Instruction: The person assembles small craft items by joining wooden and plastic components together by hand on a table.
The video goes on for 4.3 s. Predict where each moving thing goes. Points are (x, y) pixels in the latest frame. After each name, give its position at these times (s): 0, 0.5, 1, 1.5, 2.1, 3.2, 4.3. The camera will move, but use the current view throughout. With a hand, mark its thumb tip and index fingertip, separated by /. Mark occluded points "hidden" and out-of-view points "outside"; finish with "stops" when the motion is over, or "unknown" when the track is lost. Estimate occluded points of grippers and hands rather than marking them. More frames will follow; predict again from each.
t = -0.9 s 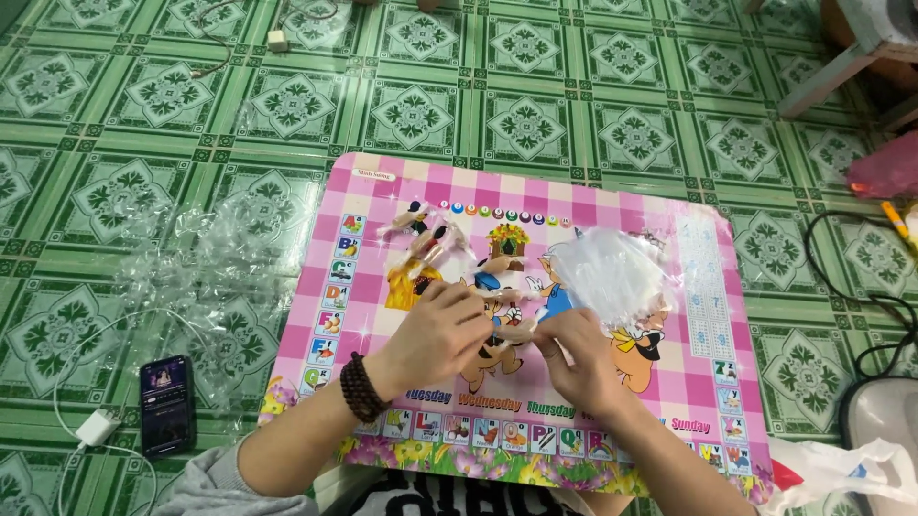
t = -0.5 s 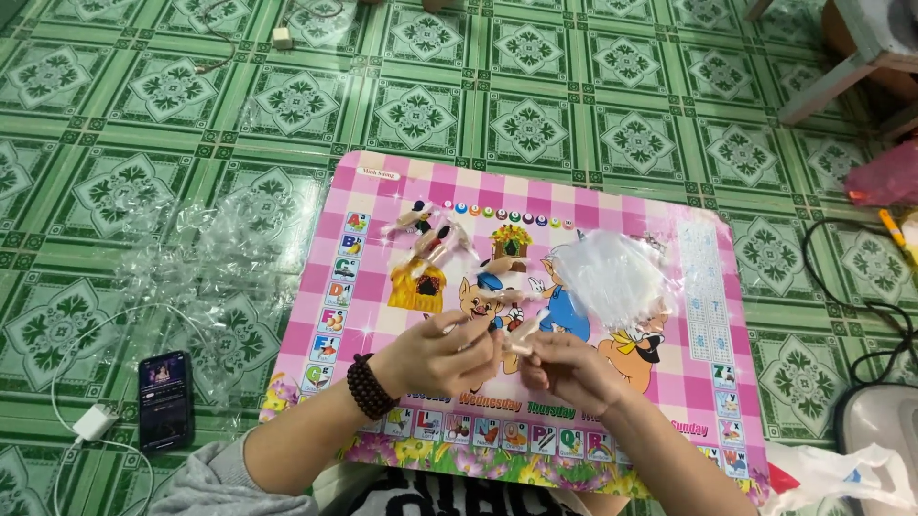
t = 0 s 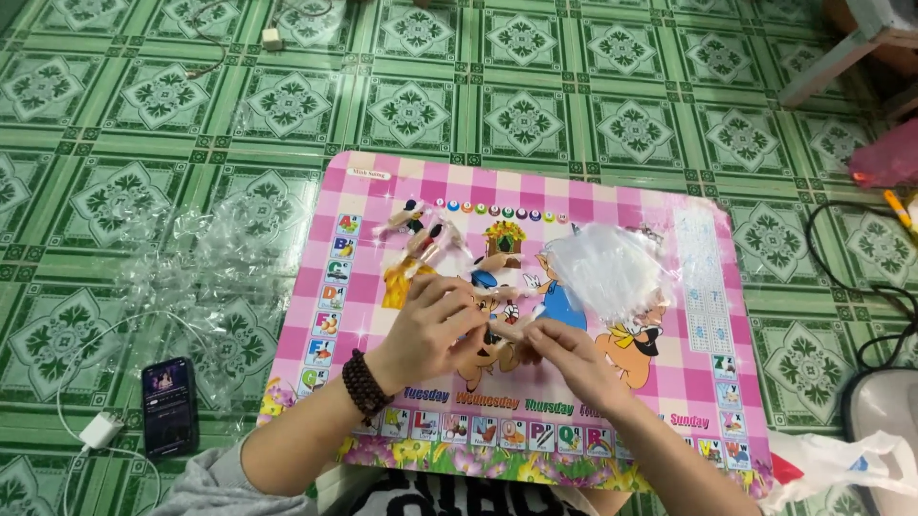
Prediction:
small wooden craft piece in clear plastic: (506, 331) (494, 336) (505, 336) (511, 334) (503, 338) (508, 371) (509, 331)
left hand: (489, 318)/(485, 322) (478, 335)/(473, 345) (482, 342)/(483, 341) (486, 327)/(479, 338) (478, 316)/(488, 354) (486, 384)/(475, 391) (491, 331)/(489, 326)
right hand: (532, 332)/(517, 352) (511, 347)/(503, 316) (530, 347)/(519, 336) (537, 334)/(521, 316) (535, 331)/(515, 321) (523, 375)/(517, 370) (535, 334)/(518, 322)

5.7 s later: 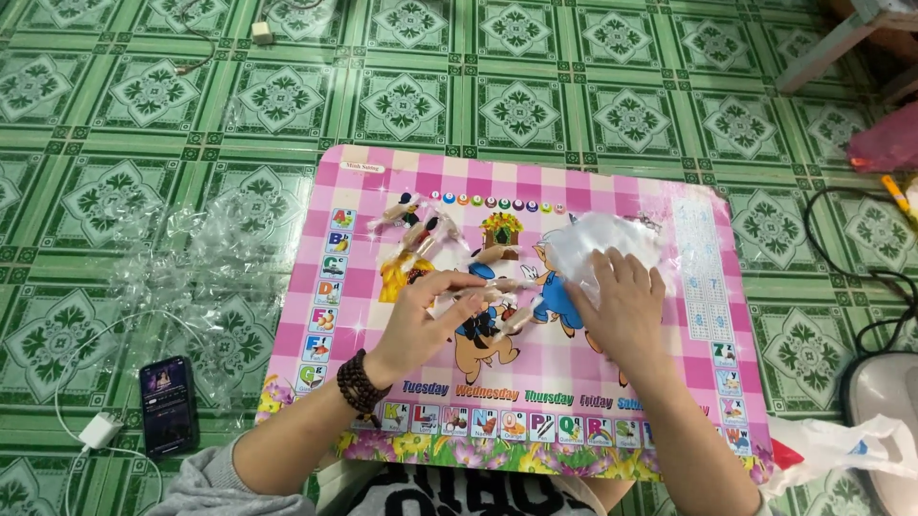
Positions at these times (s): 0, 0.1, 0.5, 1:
small wooden craft piece in clear plastic: (479, 290) (480, 292) (483, 288) (511, 313)
right hand: (569, 282)/(597, 251) (573, 280)/(593, 253) (575, 275)/(591, 249) (509, 332)/(502, 296)

